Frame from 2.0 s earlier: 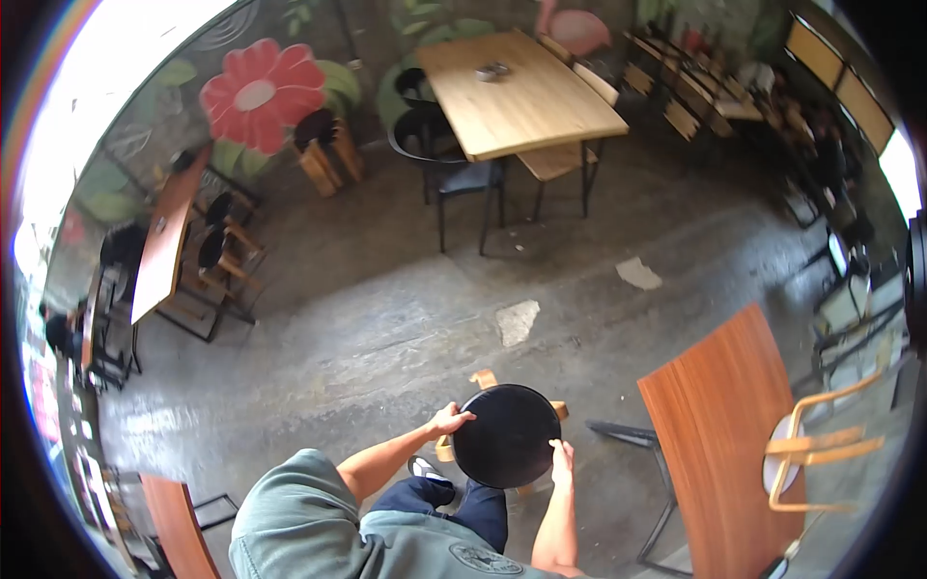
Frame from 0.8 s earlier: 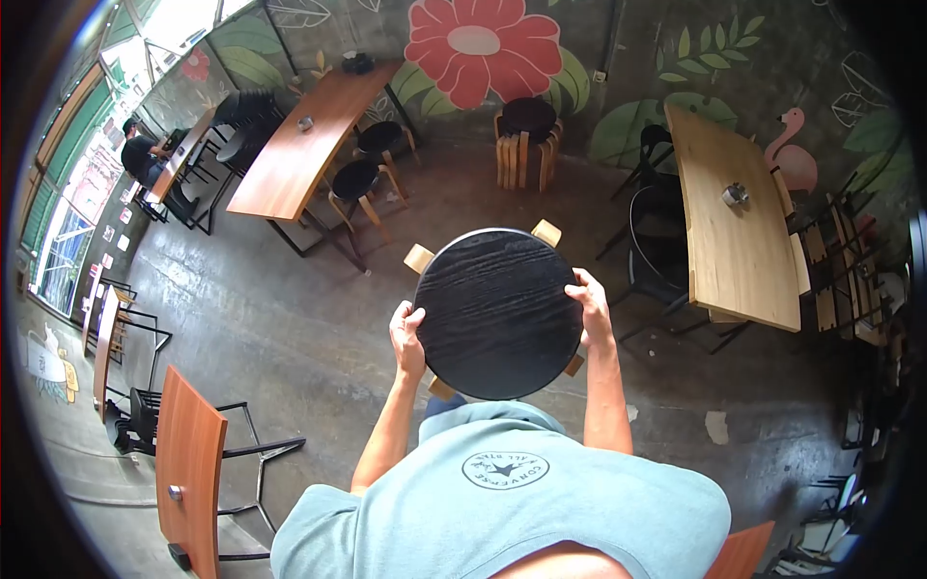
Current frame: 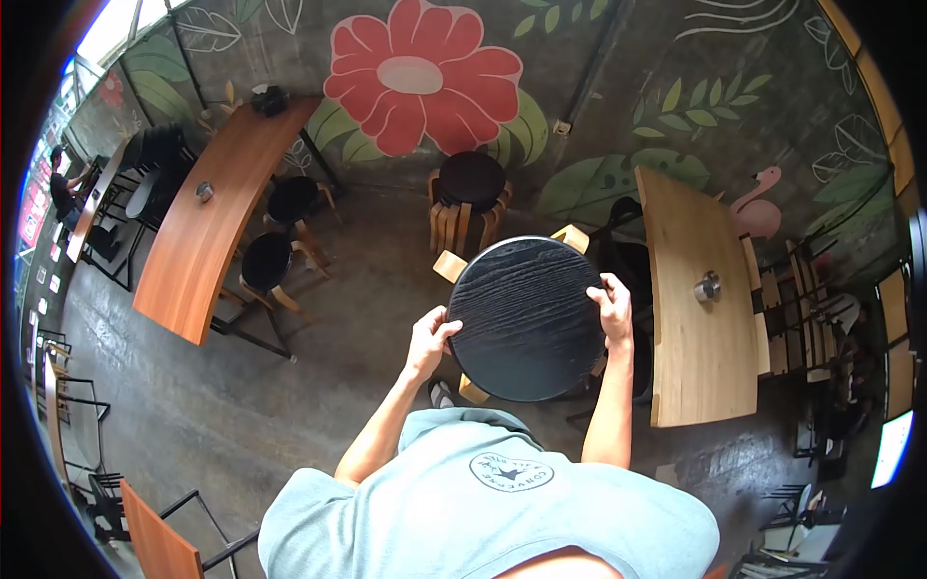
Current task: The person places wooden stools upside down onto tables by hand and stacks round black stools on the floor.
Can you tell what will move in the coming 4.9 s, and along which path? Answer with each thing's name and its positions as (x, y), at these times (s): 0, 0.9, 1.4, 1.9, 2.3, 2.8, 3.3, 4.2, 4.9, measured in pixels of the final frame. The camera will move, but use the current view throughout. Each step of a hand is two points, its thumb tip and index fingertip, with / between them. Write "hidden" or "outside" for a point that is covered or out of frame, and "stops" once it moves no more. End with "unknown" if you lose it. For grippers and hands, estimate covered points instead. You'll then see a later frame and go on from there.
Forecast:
round black stool with wooden legs: (526, 318) (512, 156) (489, 132) (478, 119) (472, 137) (472, 169) (473, 183) (468, 173) (471, 176)
left hand: (459, 320)/(457, 324) (510, 173)/(516, 177) (486, 132)/(496, 139) (458, 112)/(465, 120) (444, 118)/(443, 127) (451, 150)/(449, 164) (451, 165)/(450, 179) (450, 177)/(450, 194) (431, 229)/(424, 235)
right hand: (592, 289)/(593, 287) (508, 95)/(508, 94) (472, 88)/(473, 88) (468, 79)/(472, 81) (474, 102)/(480, 108) (478, 133)/(485, 136) (481, 152)/(491, 148) (479, 146)/(488, 141) (528, 309)/(527, 313)

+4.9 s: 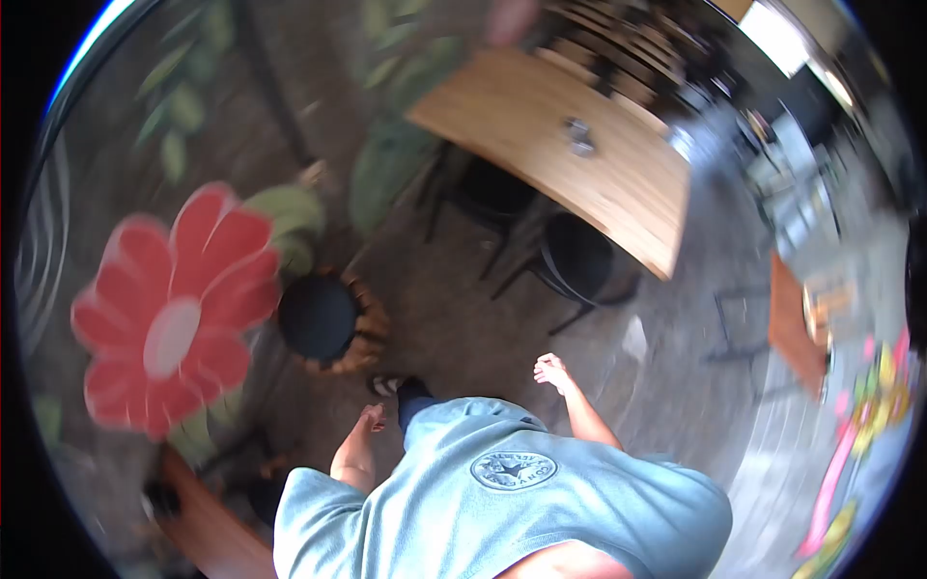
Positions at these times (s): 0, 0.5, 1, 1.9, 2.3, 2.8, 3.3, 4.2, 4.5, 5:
round black stool with wooden legs and white underside: (817, 311) (817, 311) (817, 311) (817, 311) (817, 311) (817, 311) (818, 316) (793, 327) (794, 346) (772, 406)
left hand: (384, 404)/(386, 411) (583, 359)/(577, 359) (627, 364)/(622, 366) (728, 354)/(723, 358) (752, 332)/(747, 332) (822, 320)/(820, 314) (841, 319)/(834, 313) (823, 341)/(821, 337) (822, 354)/(820, 356) (790, 438)/(785, 430)
right hand: (537, 361)/(537, 361) (601, 480)/(595, 482) (645, 483)/(643, 480) (738, 443)/(735, 445) (783, 402)/(779, 402) (805, 389)/(802, 389) (827, 343)/(830, 342) (819, 340)/(818, 335) (827, 342)/(826, 337) (809, 382)/(805, 378)

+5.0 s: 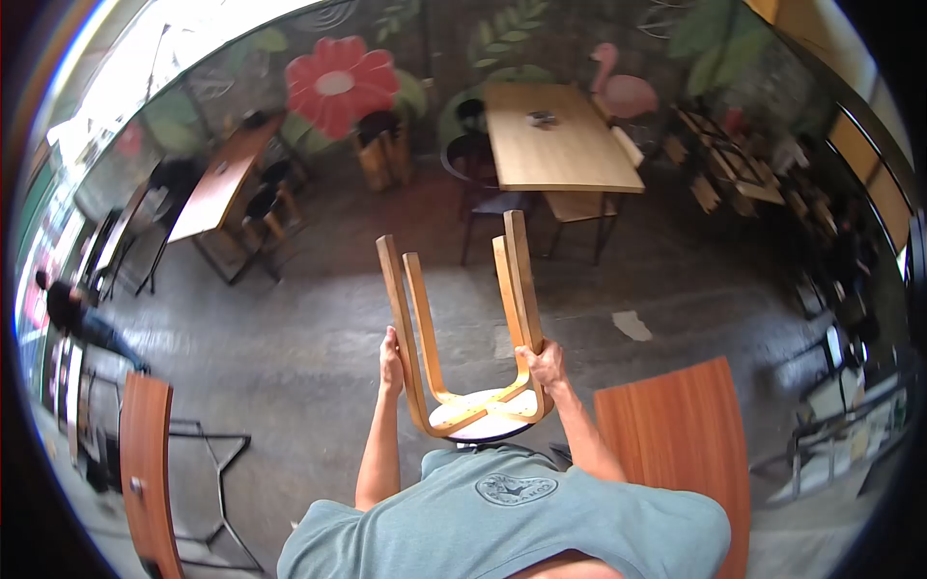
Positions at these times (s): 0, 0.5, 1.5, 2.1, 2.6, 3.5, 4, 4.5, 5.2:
round black stool with wooden legs and white underside: (482, 413) (423, 395) (356, 235) (348, 175) (374, 121) (376, 92) (374, 101) stops
left hand: (387, 332)/(405, 334) (356, 409)/(370, 404) (317, 203)/(328, 207) (313, 132)/(322, 140) (334, 102)/(341, 107) (356, 83)/(366, 86) (354, 91)/(360, 93) stops
right hand: (519, 347)/(526, 348) (402, 297)/(411, 302) (364, 191)/(364, 198) (359, 144)/(359, 151) (385, 83)/(389, 89) (359, 68)/(365, 70) (365, 78)/(372, 80) (364, 81)/(372, 83) (376, 82)/(384, 86)

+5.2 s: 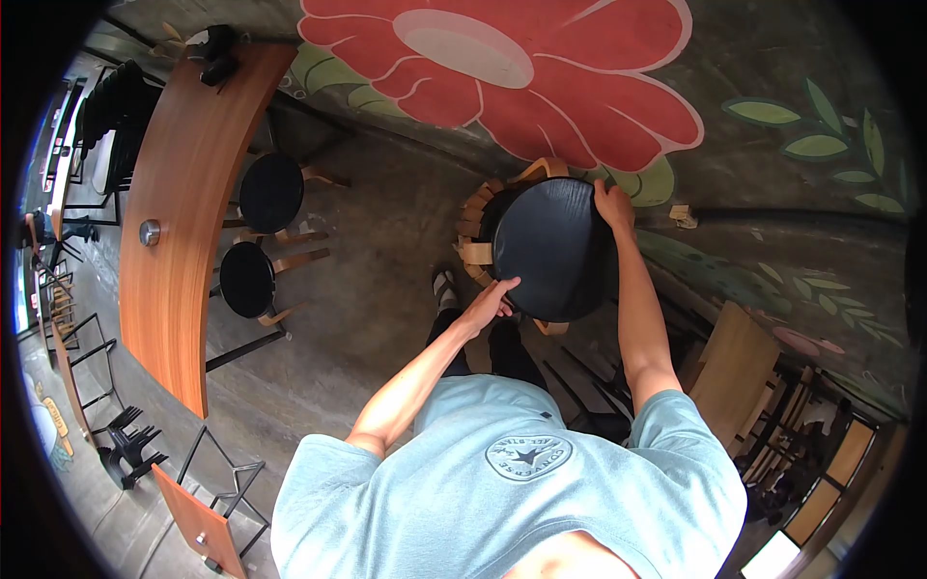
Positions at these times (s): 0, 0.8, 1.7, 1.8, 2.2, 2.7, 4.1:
round black stool with wooden legs and white underside: (555, 249) (526, 242) (526, 218) stops
left hand: (514, 278)/(515, 291) (493, 259)/(493, 275) (451, 320)/(441, 325) (467, 329)/(456, 335) (489, 403)/(485, 392) (515, 449)/(511, 442) unknown
right hand: (599, 179)/(608, 198) (563, 223)/(574, 209) (541, 430)/(533, 427) (546, 438)/(538, 434) (467, 501)/(460, 497) (410, 500)/(407, 493) (442, 286)/(448, 288)

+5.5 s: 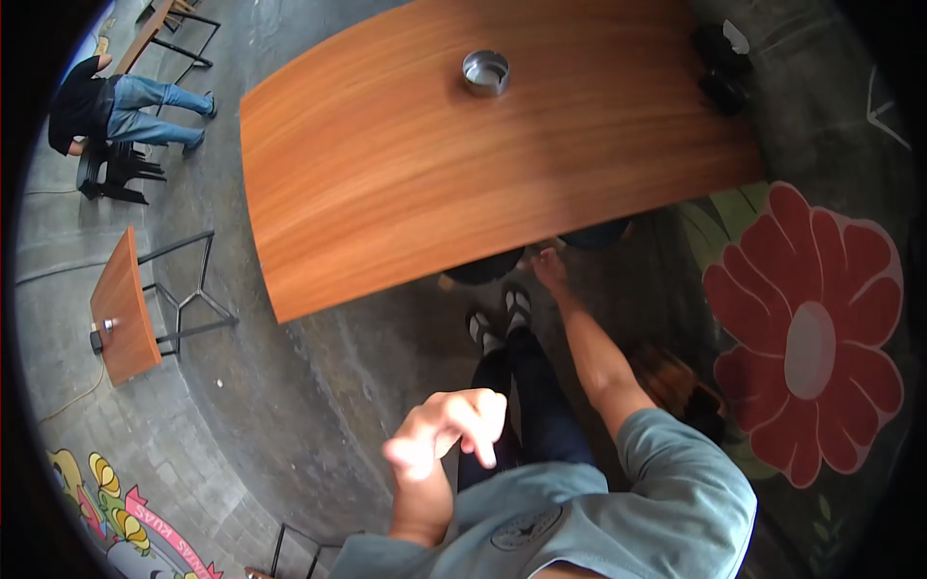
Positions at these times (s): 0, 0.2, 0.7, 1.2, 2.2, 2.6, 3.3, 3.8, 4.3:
round black stool with wooden legs: (484, 266) (482, 275) (492, 275) (544, 399) outside outside (732, 559) (744, 541) (725, 511)
left hand: (373, 450)/(487, 455) (448, 304)/(448, 312) (431, 264)/(431, 264) (478, 382)/(482, 375) outside outside (762, 548)/(761, 537) (791, 522)/(790, 510) (770, 499)/(766, 486)
right hand: (532, 256)/(535, 253) (513, 245)/(522, 225) (545, 227)/(541, 220) (603, 370)/(610, 366) outside outside outside/(703, 575) (708, 576)/(714, 565) (691, 542)/(685, 533)

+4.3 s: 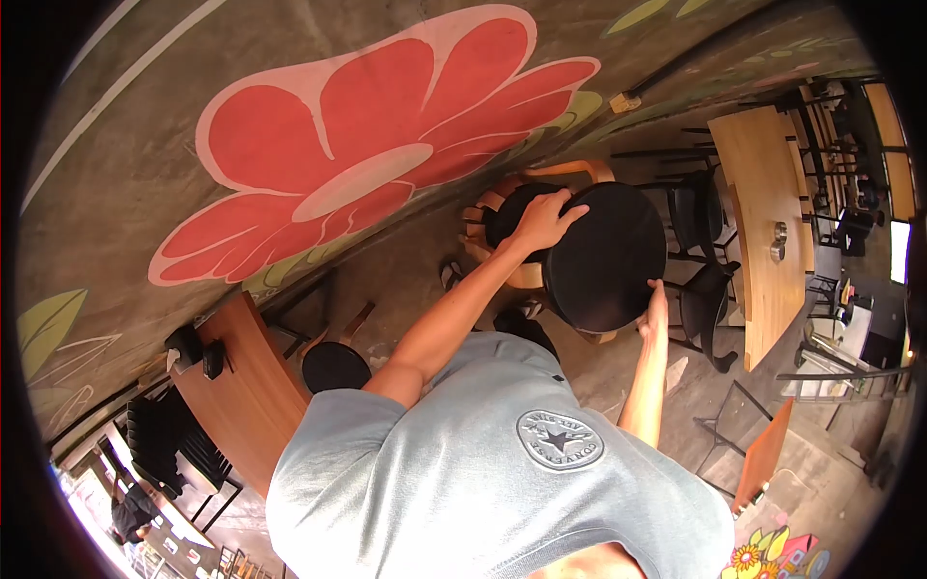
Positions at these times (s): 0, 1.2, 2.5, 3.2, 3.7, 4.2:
round black stool with wooden legs: (604, 258) (571, 247) (558, 257) (580, 256) (631, 265) (782, 305)
left hand: (585, 207)/(567, 203) (563, 196)/(555, 176) (523, 216)/(507, 206) (537, 214)/(524, 201) (554, 228)/(540, 240) (759, 320)/(745, 318)
right hand: (653, 279)/(642, 277) (597, 295)/(586, 299) (594, 301)/(593, 307) (615, 300)/(617, 298) (685, 284)/(682, 279) (811, 316)/(803, 307)

